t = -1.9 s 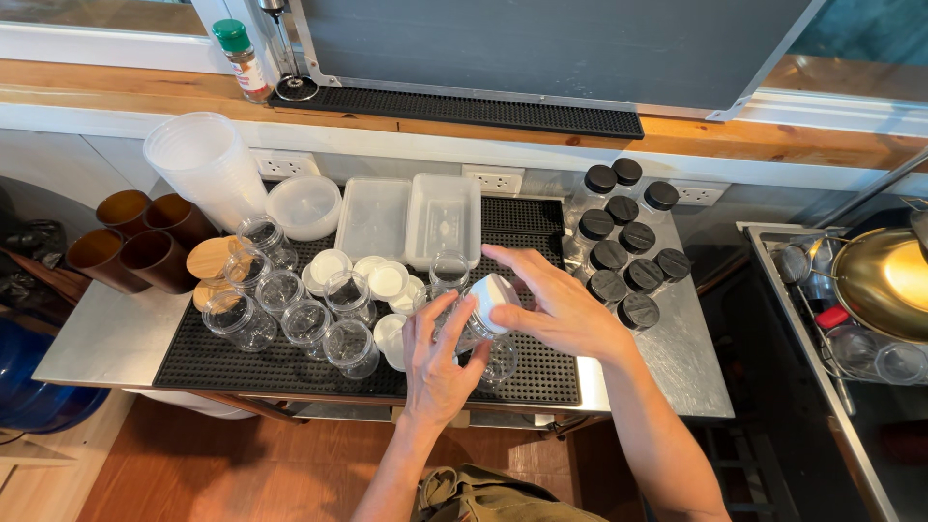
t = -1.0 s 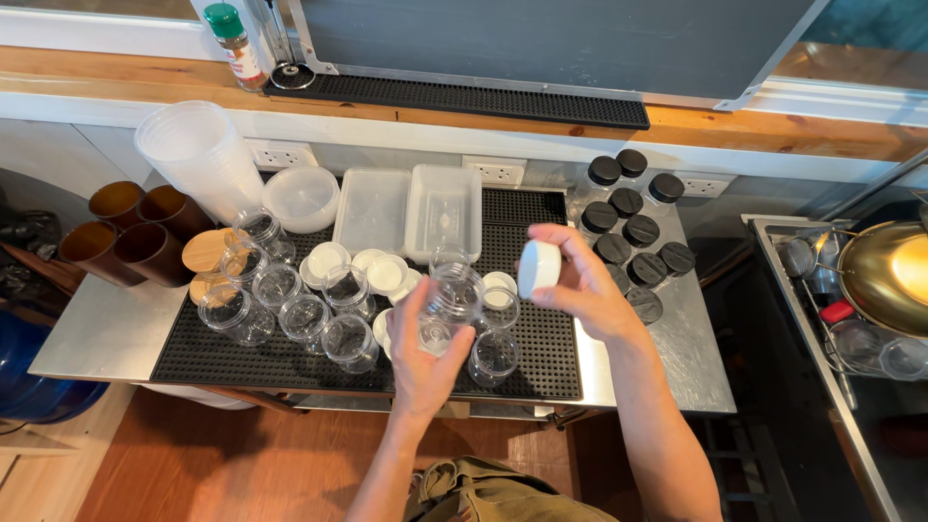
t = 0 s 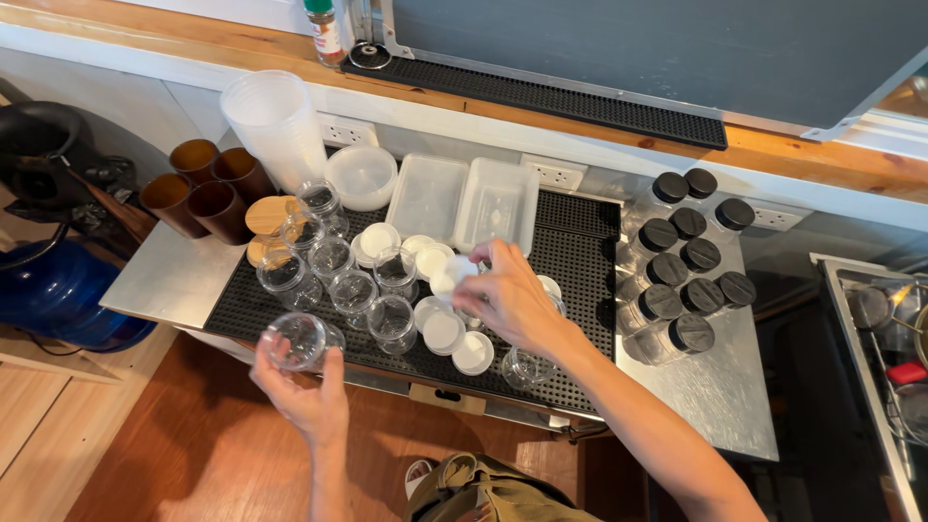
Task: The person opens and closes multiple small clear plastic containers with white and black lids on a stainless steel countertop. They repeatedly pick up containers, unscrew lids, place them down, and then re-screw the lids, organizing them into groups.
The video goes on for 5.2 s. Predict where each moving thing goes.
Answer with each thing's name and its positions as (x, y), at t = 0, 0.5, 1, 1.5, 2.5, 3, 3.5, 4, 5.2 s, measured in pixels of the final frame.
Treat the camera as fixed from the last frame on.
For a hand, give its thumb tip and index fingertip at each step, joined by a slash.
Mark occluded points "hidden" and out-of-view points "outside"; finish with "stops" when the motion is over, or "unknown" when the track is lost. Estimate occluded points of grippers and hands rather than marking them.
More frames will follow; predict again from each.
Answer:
white screw lid: (455, 277) (436, 248) (437, 258) stops
wide clear plastic jar: (300, 344) (309, 312) stops
black shaker lid: (692, 334) (692, 334) (692, 334) (692, 334) (695, 337) (690, 339) (641, 345) (631, 366) (596, 335)
small clear spice jar: (654, 344) (654, 344) (654, 344) (654, 344) (666, 353) (658, 354) (603, 369) (602, 396) (576, 368)
left hand: (334, 350)/(266, 335) (337, 322)/(280, 301) (343, 336)/(276, 314) (371, 363)/(336, 351) (547, 376)/(526, 325) (576, 391)/(560, 343) (626, 390)/(596, 332) (630, 422)/(622, 366) (606, 392)/(584, 333)
right hand: (454, 306)/(461, 298) (436, 266)/(443, 260) (442, 285)/(440, 270) (654, 279)/(660, 256) (667, 347)/(704, 329) (665, 357)/(700, 323) (617, 372)/(631, 315) (608, 389)/(610, 346) (614, 366)/(614, 313)

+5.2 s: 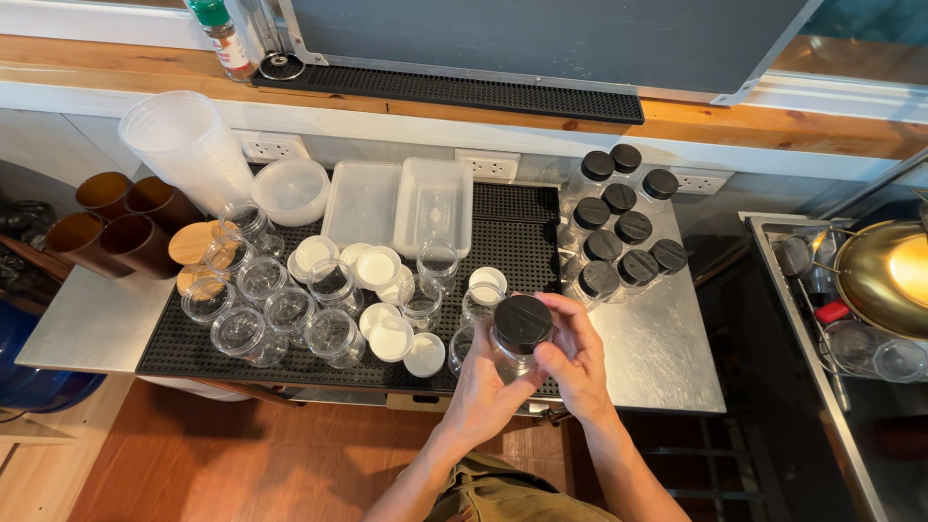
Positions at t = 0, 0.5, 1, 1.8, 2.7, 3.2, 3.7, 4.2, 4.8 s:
black shaker lid: (522, 320) (532, 323) (529, 318) (528, 302) (510, 294) (508, 297) (501, 295) (539, 257) (526, 201)
small clear spice jar: (512, 355) (515, 354) (520, 352) (511, 336) (485, 325) (479, 328) (474, 326) (504, 304) (511, 220)
left hand: (540, 374)/(515, 320) (546, 367)/(523, 319) (548, 370)/(516, 320) (530, 349)/(507, 293) (516, 346)/(481, 293) (507, 343)/(474, 292) (502, 344)/(471, 292) (516, 330)/(487, 273) (504, 247)/(501, 201)
right hand: (540, 348)/(539, 296) (516, 361)/(555, 300) (585, 327)/(559, 300) (520, 343)/(553, 282) (519, 327)/(524, 270) (497, 335)/(534, 258) (491, 329)/(501, 274) (569, 267)/(549, 250) (536, 199)/(532, 198)

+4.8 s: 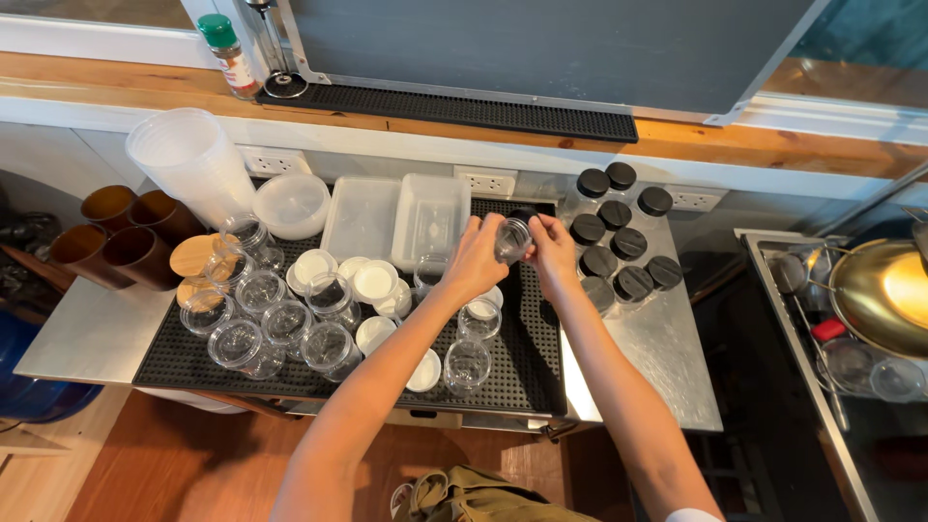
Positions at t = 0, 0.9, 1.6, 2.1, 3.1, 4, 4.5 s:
black shaker lid: (525, 222) (521, 236) (520, 236) (522, 237) (530, 316) (518, 348) hidden
small clear spice jar: (509, 241) (502, 217) (498, 218) stops
left hand: (502, 267)/(500, 222) (495, 227)/(492, 195) (490, 227)/(490, 193) (488, 219)/(493, 175) (451, 266)/(441, 217) (438, 414)/(425, 384) (469, 403)/(434, 336)
right hand: (535, 219)/(531, 218) (526, 231)/(532, 221) (529, 236)/(539, 220) (515, 245)/(521, 234) (536, 330)/(540, 321) (529, 369)/(529, 359) (500, 355)/(499, 288)

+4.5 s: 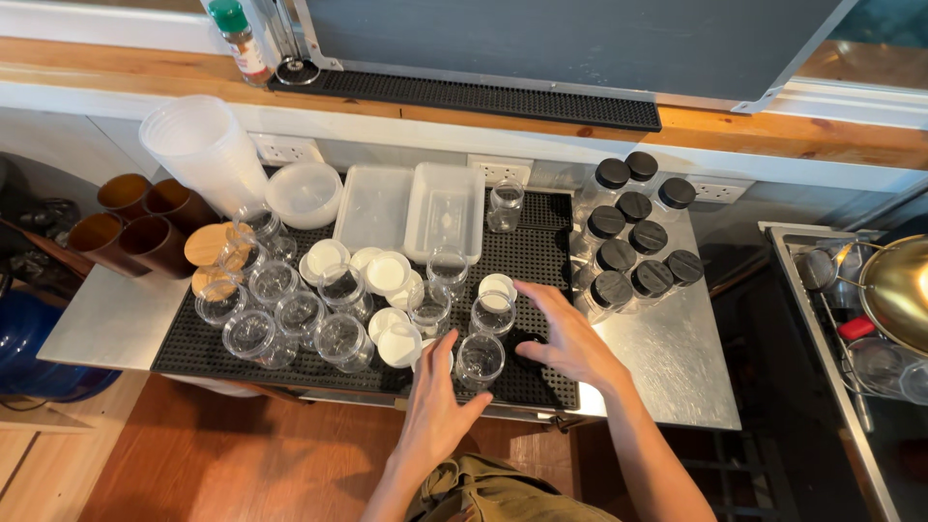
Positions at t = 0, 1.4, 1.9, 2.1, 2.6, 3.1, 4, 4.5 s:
small clear spice jar: (505, 206) (505, 206) (505, 206) (505, 206) (505, 206) (505, 206) (496, 252) (501, 249)
tall clear plastic jar: (478, 360) (508, 161) (512, 148) (515, 157) (513, 165) (502, 166) stops
tall clear plastic jar: (492, 315) (553, 190) (545, 175) (548, 174) (549, 174) (540, 173) stops
left hand: (485, 398)/(450, 331) (510, 182)/(500, 121) (509, 164)/(507, 112) (507, 176)/(510, 125) (514, 175)/(496, 144) (490, 169)/(493, 146) (457, 284)/(446, 236) (442, 331)/(420, 281)
right hand: (517, 350)/(516, 282) (546, 204)/(569, 156) (539, 194)/(558, 150) (541, 193)/(561, 145) (547, 192)/(562, 151) (521, 202)/(530, 175) (494, 275)/(493, 239) (448, 304)/(438, 251)

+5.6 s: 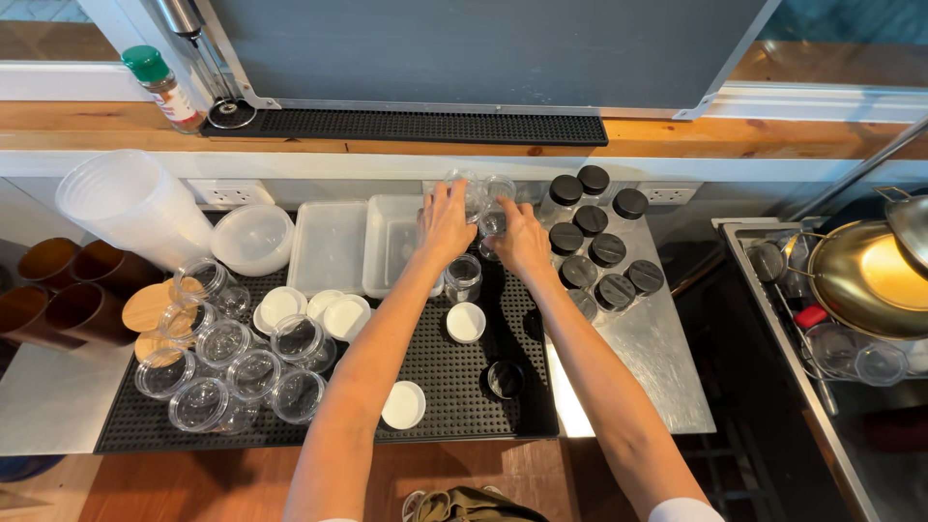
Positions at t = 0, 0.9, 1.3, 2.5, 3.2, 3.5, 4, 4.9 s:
black shaker lid: (505, 378) (505, 378) (454, 390) (389, 389) stops
clear plastic jar: (464, 218) (452, 237) stops
black shaker lid: (580, 304) (580, 304) (580, 304) (575, 314) (482, 355) (479, 364) (485, 347) (483, 327)
small clear spice jar: (556, 325) (556, 325) (556, 325) (562, 337) (474, 383) (472, 386) (473, 365) (448, 341)
left hand: (470, 229)/(464, 182) (442, 282)/(423, 233) (388, 418)/(372, 368) (505, 405)/(497, 376) (498, 389)/(464, 349) (499, 389)/(470, 351) (488, 374)/(456, 335) (451, 369)/(427, 325)
right hand: (488, 243)/(500, 195) (500, 370)/(497, 329) (461, 420)/(448, 370) (551, 326)/(581, 306) (451, 375)/(486, 339) (461, 392)/(468, 345) (464, 390)/(482, 321) (496, 358)/(473, 314)

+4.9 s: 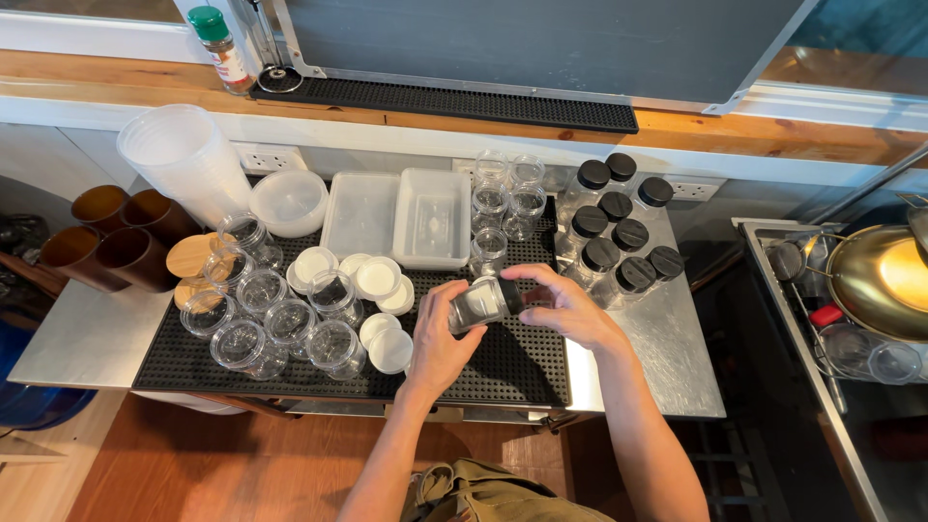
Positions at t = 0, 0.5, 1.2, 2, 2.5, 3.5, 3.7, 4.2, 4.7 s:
black shaker lid: (510, 296) (510, 298) (507, 304) (501, 298) (490, 281) (473, 351) (469, 344) (475, 329) hidden
small clear spice jar: (476, 306) (475, 308) (469, 314) (465, 314) (445, 296) (431, 287) (444, 285) (452, 284) (531, 268)
left hand: (481, 328)/(463, 283) (478, 333)/(463, 288) (475, 332)/(458, 291) (488, 332)/(460, 287) (463, 317)/(438, 270) (451, 308)/(417, 268) (461, 307)/(428, 268) (468, 305)/(435, 269) (511, 323)/(485, 275)
right hand: (525, 320)/(506, 277) (512, 307)/(502, 277) (513, 328)/(494, 287) (504, 328)/(488, 263) (498, 305)/(474, 263) (458, 366)/(469, 353) (461, 358)/(464, 346) (477, 330)/(471, 312) (518, 295)/(536, 247)

